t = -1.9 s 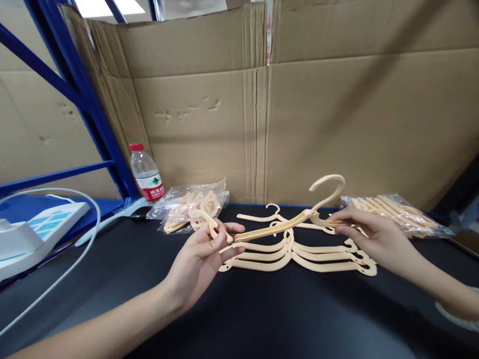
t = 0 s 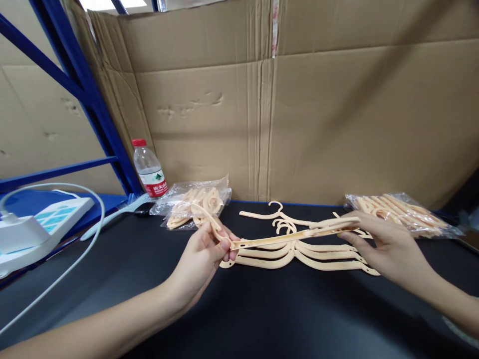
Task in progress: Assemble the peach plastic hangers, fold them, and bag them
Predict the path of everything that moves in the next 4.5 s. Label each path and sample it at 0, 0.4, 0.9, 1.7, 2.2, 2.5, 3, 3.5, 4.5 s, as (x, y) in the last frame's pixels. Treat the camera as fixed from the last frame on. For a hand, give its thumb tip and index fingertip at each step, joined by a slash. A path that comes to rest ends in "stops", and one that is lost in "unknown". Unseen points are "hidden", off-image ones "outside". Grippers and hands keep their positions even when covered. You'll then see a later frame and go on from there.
peach folding hanger: (308, 232) (295, 213) (307, 193) (298, 262) stops
peach hanger end piece: (213, 225) (202, 225) (218, 199) (218, 250) stops
left hand: (239, 240)/(223, 238) (234, 231)/(227, 231) (266, 297)/(279, 297) (274, 352)/(294, 323) (269, 345)/(294, 315) (269, 341)/(297, 314) (269, 338)/(297, 317) (269, 342)/(298, 322) (267, 339)/(296, 323)
right hand: (340, 231)/(332, 231) (339, 234)/(328, 231) (338, 231)/(335, 229) (354, 275)/(349, 279) (354, 262)/(348, 268) (357, 216)/(349, 215) (366, 211)/(360, 215) (358, 222)/(355, 223) (362, 225)/(369, 231)

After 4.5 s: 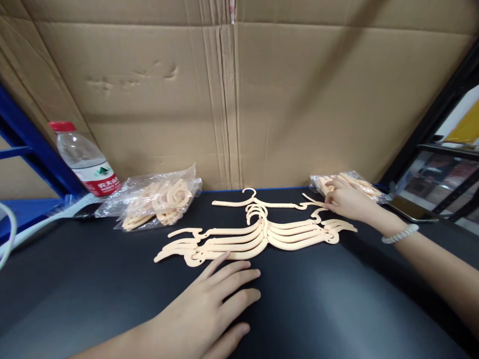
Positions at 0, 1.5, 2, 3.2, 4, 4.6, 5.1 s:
peach folding hanger: (253, 200) (253, 200) (256, 202) (274, 195) (274, 195) (266, 203) (274, 214)
peach hanger end piece: hidden (229, 255) (208, 239) (179, 219) (180, 222) (172, 218) (179, 220)
left hand: (237, 323)/(264, 301) (233, 247)/(235, 258) (214, 230)/(213, 240) (200, 223)/(195, 231) (203, 227)/(195, 236) (197, 230)/(186, 234) (204, 228)/(196, 237)
right hand: (322, 203)/(328, 208) (272, 230)/(273, 242) (289, 208)/(287, 211) (307, 199)/(303, 199) (308, 198)/(304, 198) (308, 204)/(301, 203) (303, 209)/(299, 210)

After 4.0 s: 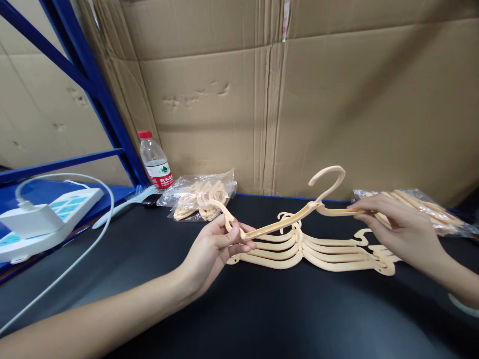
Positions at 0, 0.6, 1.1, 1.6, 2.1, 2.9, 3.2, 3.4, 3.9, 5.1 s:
peach folding hanger: (316, 204) (306, 212) (315, 225) (317, 238) (322, 235) (323, 239) (322, 242) (318, 236) (326, 206) (307, 263)
peach hanger end piece: (228, 217) (220, 214) (226, 216) (231, 223) (229, 220) (227, 220) (225, 218) (219, 218) (221, 225) (217, 257)
left hand: (246, 226)/(239, 232) (240, 228)/(230, 229) (246, 227)/(239, 233) (253, 239)/(245, 241) (254, 231)/(243, 236) (254, 236)/(238, 238) (250, 235)/(237, 237) (248, 231)/(233, 235) (249, 231)/(238, 238) (273, 316)/(287, 272)
right hand: (357, 213)/(351, 212) (358, 219)/(349, 217) (350, 224)/(344, 224) unknown

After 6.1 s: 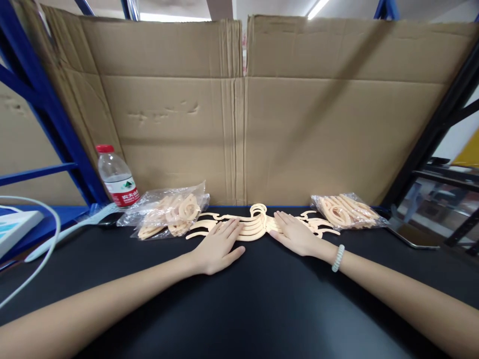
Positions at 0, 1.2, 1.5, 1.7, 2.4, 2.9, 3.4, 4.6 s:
peach folding hanger: (266, 231) (265, 232) (265, 232) (265, 232) (265, 232) (265, 232) (267, 224) (263, 221)
peach hanger end piece: (202, 234) (202, 231) (202, 231) (202, 231) (202, 231) (202, 231) (201, 242) (214, 226)
left hand: (245, 248)/(245, 226) (234, 242)/(248, 237) (232, 240)/(242, 239) (229, 246)/(236, 242) (224, 257)/(232, 251) (223, 261)/(234, 253) (221, 248)/(216, 250) (227, 241)/(225, 230)

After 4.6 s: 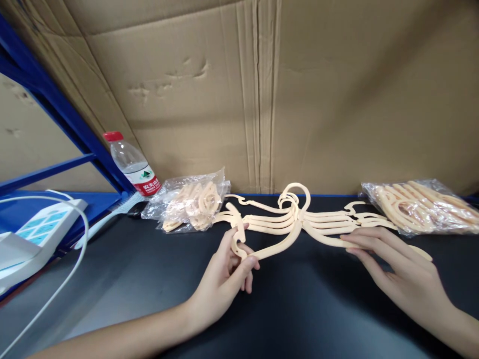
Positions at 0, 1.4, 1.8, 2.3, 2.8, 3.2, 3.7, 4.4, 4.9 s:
peach folding hanger: (301, 223) (298, 245) (305, 303) (303, 300) (305, 301) (307, 300) (304, 310) (303, 313) (299, 293)
peach hanger end piece: (239, 228) (245, 242) (265, 262) (273, 272) (276, 273) (278, 272) (281, 275) (287, 276) (285, 265)
left hand: (256, 253)/(252, 233) (251, 243)/(250, 248) (271, 262)/(265, 271) (279, 275)/(272, 280) (282, 278)/(280, 283) (283, 275)/(277, 284) (288, 274)/(276, 283) (289, 322)/(306, 300) (294, 319)/(303, 283)
right hand: (356, 248)/(342, 243) (359, 243)/(349, 227) (337, 279)/(322, 253) (331, 326)/(300, 278) (335, 343)/(300, 285) (348, 350)/(310, 287) outside/(308, 297) (334, 326)/(303, 302) (332, 314)/(301, 285)

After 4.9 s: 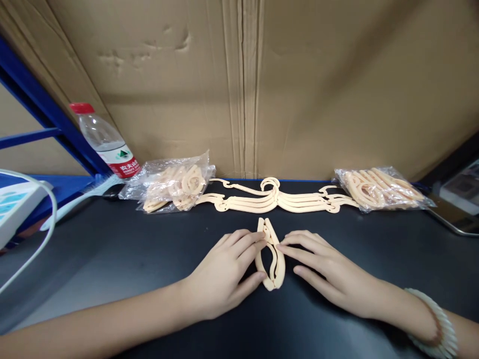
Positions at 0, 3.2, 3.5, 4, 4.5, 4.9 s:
peach folding hanger: (277, 204) (277, 204) (277, 204) (282, 197) (283, 196) (271, 201)
peach hanger end piece: (213, 199) hidden hidden (209, 200) (219, 203) (227, 227)
left hand: (265, 276)/(275, 248) (227, 219)/(236, 203) (228, 223)/(239, 209) (223, 219)/(226, 220) (224, 221)/(221, 202) (235, 229)/(241, 220)
right hand: (296, 269)/(273, 249) (330, 219)/(319, 217) (308, 211)/(304, 210) (320, 206)/(319, 210) (325, 210)/(322, 209) (319, 222)/(305, 213)

